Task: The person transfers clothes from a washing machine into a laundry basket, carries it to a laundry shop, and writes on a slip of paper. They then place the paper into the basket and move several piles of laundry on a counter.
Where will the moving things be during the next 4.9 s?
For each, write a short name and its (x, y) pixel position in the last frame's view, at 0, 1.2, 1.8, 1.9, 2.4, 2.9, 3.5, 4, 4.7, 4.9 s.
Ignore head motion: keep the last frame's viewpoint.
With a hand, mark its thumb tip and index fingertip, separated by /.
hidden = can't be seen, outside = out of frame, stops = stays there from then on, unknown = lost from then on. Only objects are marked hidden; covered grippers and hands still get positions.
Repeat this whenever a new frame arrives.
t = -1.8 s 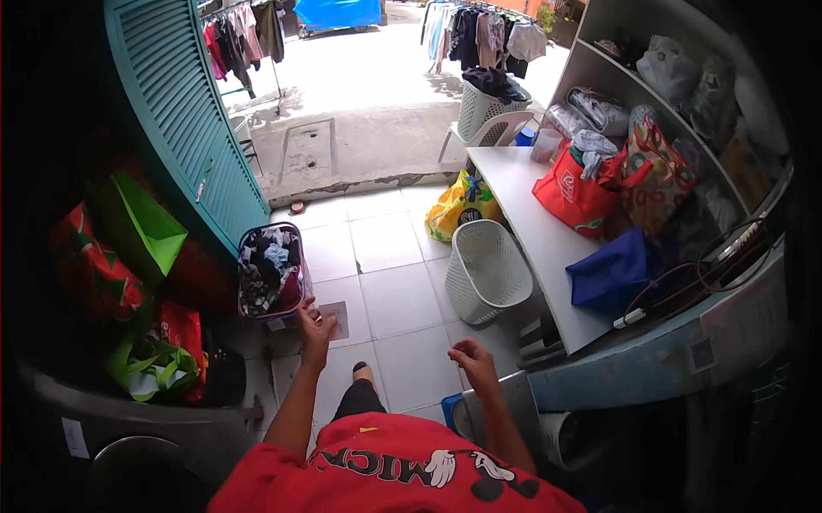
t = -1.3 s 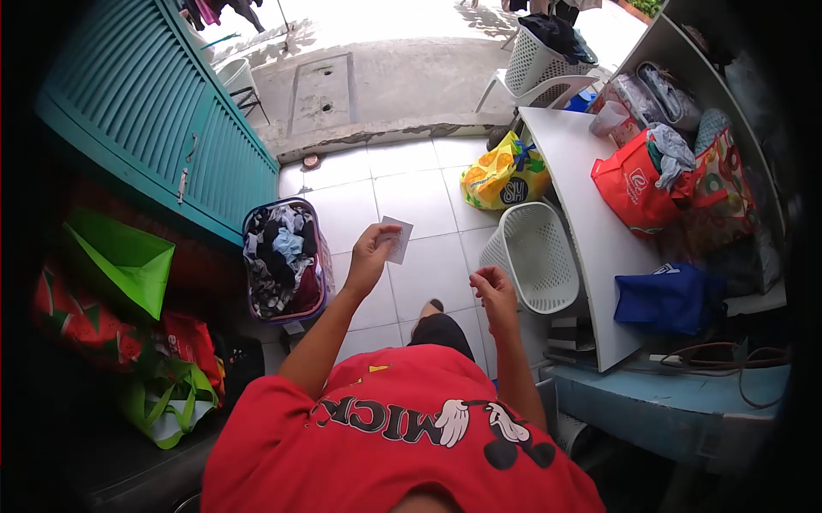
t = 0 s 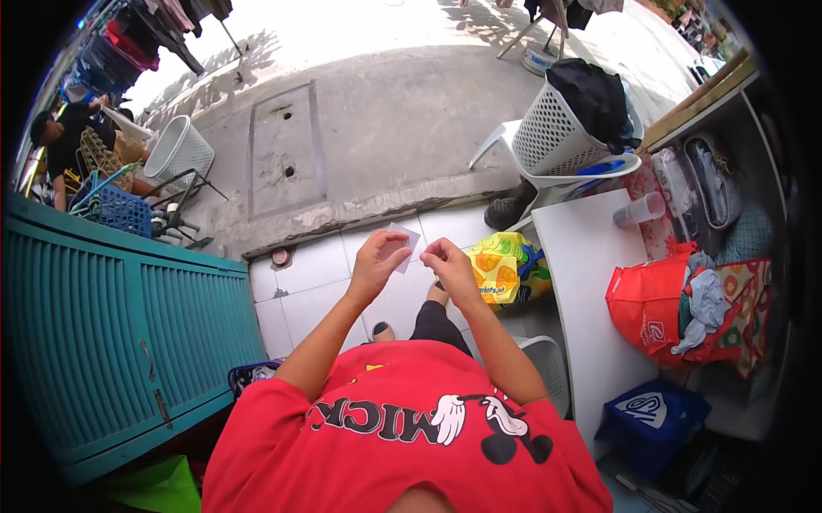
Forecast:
white paper slip: (402, 246) (501, 36) (531, 25) (532, 23) (558, 29) (569, 38) (561, 42) (545, 57) (542, 67) (542, 70)
black garment: (592, 100) (592, 100) (592, 100) (589, 95) (603, 88) (594, 59) stops
left hand: (406, 250)/(405, 240) (478, 96)/(466, 88) (504, 76)/(498, 75) (505, 75)/(500, 74) (527, 74)/(520, 75) (539, 82)/(531, 83) (532, 87)/(524, 86) (531, 103)/(522, 103) (392, 252)/(387, 255) (399, 311)/(394, 315)
right hand: (425, 256)/(428, 256) (501, 99)/(503, 105) (547, 75)/(542, 76) (554, 77)/(551, 76) (573, 78)/(572, 73) (563, 76)/(561, 85) (555, 83)/(556, 86) (550, 88)/(549, 90) (496, 37)/(491, 36) (414, 100)/(408, 101)

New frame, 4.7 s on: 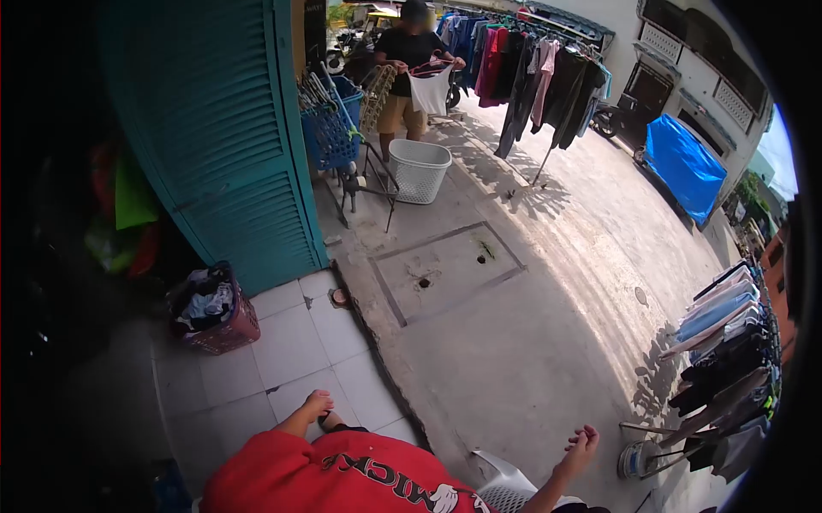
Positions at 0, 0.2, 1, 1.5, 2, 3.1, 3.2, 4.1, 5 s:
left hand: (327, 397)/(326, 393) (279, 407)/(278, 403) (245, 468)/(249, 466) (192, 420)/(195, 419) (134, 453)/(138, 456) (92, 449)/(95, 450) (90, 455)/(92, 456) unknown
right hand: (580, 435)/(582, 429) (465, 384)/(464, 379) (292, 319)/(294, 322) (172, 306)/(174, 308) (128, 342)/(131, 344) (64, 371)/(67, 372) (64, 374)/(67, 375) unknown

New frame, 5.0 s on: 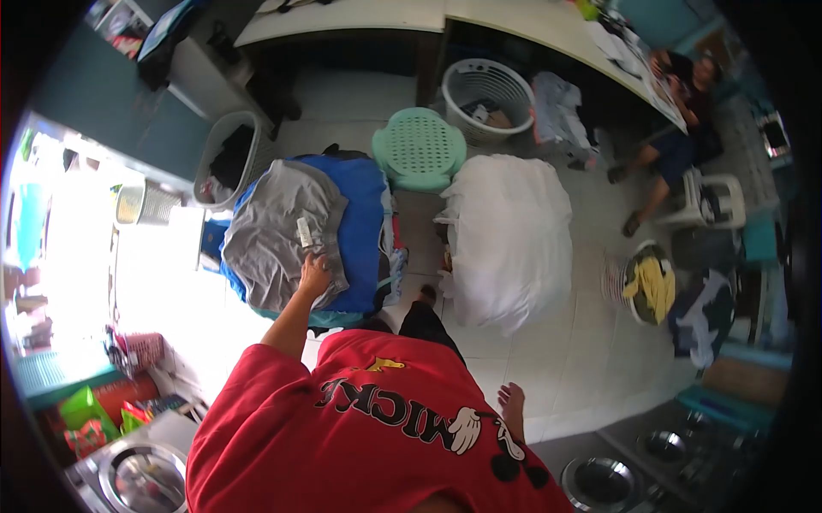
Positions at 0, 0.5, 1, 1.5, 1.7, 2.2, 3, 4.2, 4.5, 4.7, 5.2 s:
mint green plastic stool: (419, 147) (419, 147) (419, 147) (419, 147) (419, 147) (419, 147) (431, 151) (423, 158) (415, 164) (421, 156) (424, 149)
left hand: (329, 275)/(324, 254) (333, 281)/(324, 263) (327, 274)/(312, 255) (295, 263)/(283, 252) (292, 265)/(280, 257) (292, 261)/(278, 264) (441, 168)/(444, 148) (437, 174)/(440, 145) (428, 165)/(418, 157) (420, 141)/(412, 143) (454, 146)/(446, 151)
right hand: (511, 385)/(509, 382) (554, 295)/(551, 293) (563, 313)/(561, 312) (564, 347)/(562, 348) (525, 314)/(523, 317) (497, 246)/(498, 242) (487, 172)/(488, 164) (512, 199)/(515, 193) (526, 213)/(527, 204) (520, 225)/(520, 219) (579, 162)/(576, 163)

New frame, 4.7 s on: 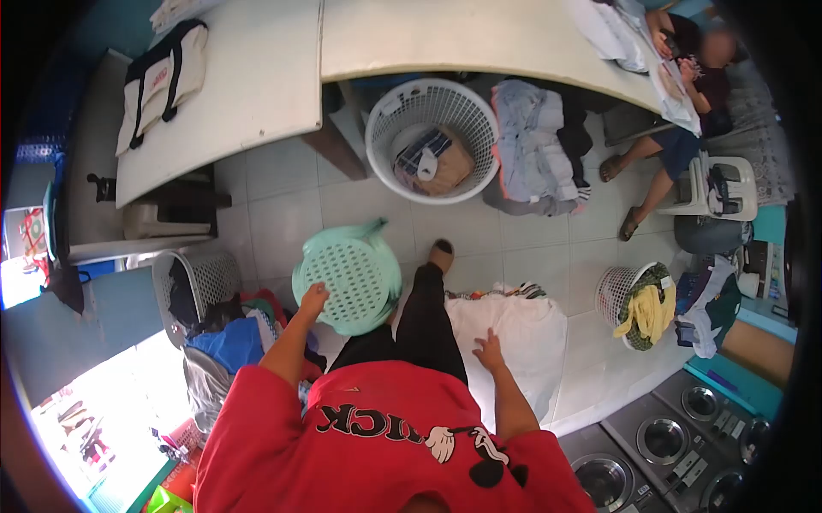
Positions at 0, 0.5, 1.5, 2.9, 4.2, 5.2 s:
mint green plastic stool: (347, 277) (345, 276) (333, 226) (380, 232) stops
basket piled with pale blue and black clothes: (537, 146) (537, 146) (537, 146) (537, 146) (536, 185) (500, 131)
left hand: (331, 294)/(326, 286) (371, 299)/(366, 296) (345, 220)/(341, 217) (406, 146)/(422, 130) (446, 69)/(476, 50) (450, 68)/(472, 46)
right hand: (472, 351)/(475, 339) (557, 246)/(552, 244) (521, 218)/(517, 219) (352, 433)/(318, 396) (516, 246)/(520, 256) (433, 166)/(432, 163)

